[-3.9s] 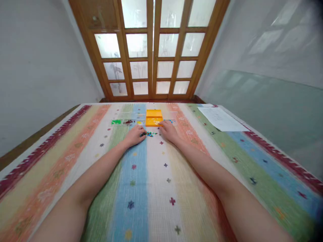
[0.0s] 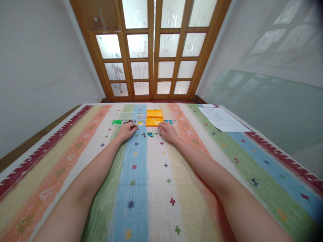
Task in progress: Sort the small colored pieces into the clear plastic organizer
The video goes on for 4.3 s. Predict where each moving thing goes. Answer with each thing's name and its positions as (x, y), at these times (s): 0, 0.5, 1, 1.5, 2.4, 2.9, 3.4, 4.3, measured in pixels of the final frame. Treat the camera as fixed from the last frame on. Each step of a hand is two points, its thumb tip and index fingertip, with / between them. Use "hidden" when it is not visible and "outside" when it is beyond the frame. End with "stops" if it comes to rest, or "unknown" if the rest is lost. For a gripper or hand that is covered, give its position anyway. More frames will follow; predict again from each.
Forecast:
left hand: (136, 128)/(138, 128) (142, 134)/(142, 135) (142, 134)/(143, 134) (149, 133)/(150, 134) (148, 132)/(150, 132) stops
right hand: (160, 128)/(157, 129) (160, 129)/(157, 129) (159, 130)/(156, 129) (152, 134)/(152, 134) (153, 135)/(151, 136) (160, 127)/(158, 122) (160, 128)/(158, 125) (160, 128)/(158, 127)

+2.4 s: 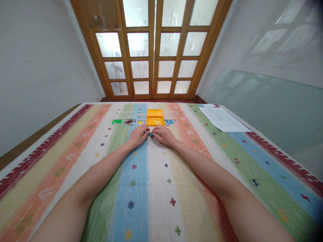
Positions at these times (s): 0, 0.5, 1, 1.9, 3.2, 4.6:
small brown bead: hidden hidden hidden hidden (142, 133) (131, 121)
left hand: (149, 132)/(150, 132) (146, 133)/(148, 132) (147, 135)/(150, 135) (147, 134)/(148, 133) (142, 136)/(144, 135) (130, 123)/(131, 120)
right hand: (153, 134)/(151, 135) (161, 127)/(158, 122) (161, 128)/(158, 125) (160, 128)/(158, 126) (160, 129)/(157, 128) (159, 129)/(157, 129)

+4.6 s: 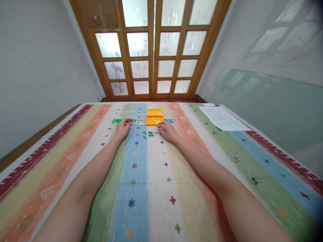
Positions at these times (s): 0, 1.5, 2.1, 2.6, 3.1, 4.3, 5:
small brown bead: hidden hidden (144, 132) (143, 132) (137, 124) (133, 124) (128, 121)
left hand: (130, 123)/(131, 120) (128, 122)/(129, 118) (141, 133)/(144, 132) (142, 134)/(144, 134) (138, 126)/(138, 126) (133, 126)/(134, 125) (128, 122)/(128, 121)
right hand: (159, 129)/(157, 128) (159, 129)/(157, 128) (159, 129)/(157, 129) (159, 129)/(157, 129) (159, 129)/(157, 129) (155, 136)/(154, 137) (154, 136)/(153, 137)

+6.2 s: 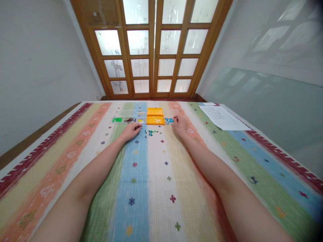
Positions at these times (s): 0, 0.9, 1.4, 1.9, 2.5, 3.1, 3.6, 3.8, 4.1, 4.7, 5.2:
small brown bead: (146, 136) (146, 136) (140, 125) (128, 119) hidden hidden hidden hidden hidden hidden hidden
small blue bead: hidden hidden hidden hidden (152, 135) (152, 135) (170, 120) (173, 118) hidden hidden hidden
left hand: (141, 129)/(142, 127) (147, 137)/(148, 138) (141, 126)/(141, 126) (128, 119)/(129, 118) (128, 119)/(128, 115) (121, 120)/(122, 118) (125, 122)/(123, 119) (125, 122)/(123, 119) (125, 122)/(123, 118) (145, 132)/(148, 131) (150, 135)/(153, 135)
right hand: (175, 118)/(174, 120) (157, 131)/(155, 132) (153, 137)/(149, 136) (153, 139)/(148, 136) (153, 137)/(150, 137) (154, 136)/(154, 137) (169, 120)/(170, 121) (174, 118)/(174, 118) unknown

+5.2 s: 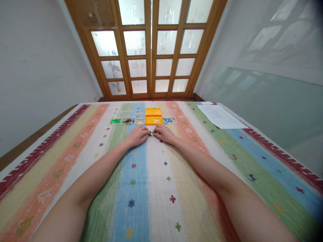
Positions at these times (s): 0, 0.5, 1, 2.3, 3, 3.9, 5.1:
left hand: (149, 136)/(152, 136) (151, 138)/(155, 137) (150, 137)/(154, 136) (151, 142)/(157, 142) (126, 122)/(130, 119) unknown

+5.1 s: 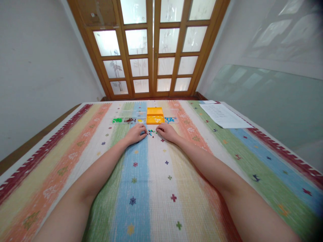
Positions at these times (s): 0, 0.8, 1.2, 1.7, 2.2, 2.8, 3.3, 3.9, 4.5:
left hand: (147, 135)/(147, 135) (148, 135)/(149, 135) (144, 130)/(145, 130) (128, 120)/(128, 120) (128, 121)/(128, 117) (137, 126)/(140, 126) (143, 132)/(146, 131) (146, 132)/(147, 131) (145, 130)/(147, 130)
right hand: (158, 130)/(157, 132) (155, 138)/(153, 137) (154, 136)/(154, 137) (156, 134)/(155, 135) (154, 136)/(151, 136) (153, 135)/(152, 136) (159, 123)/(158, 124) (158, 121)/(156, 121) (156, 123)/(154, 124)

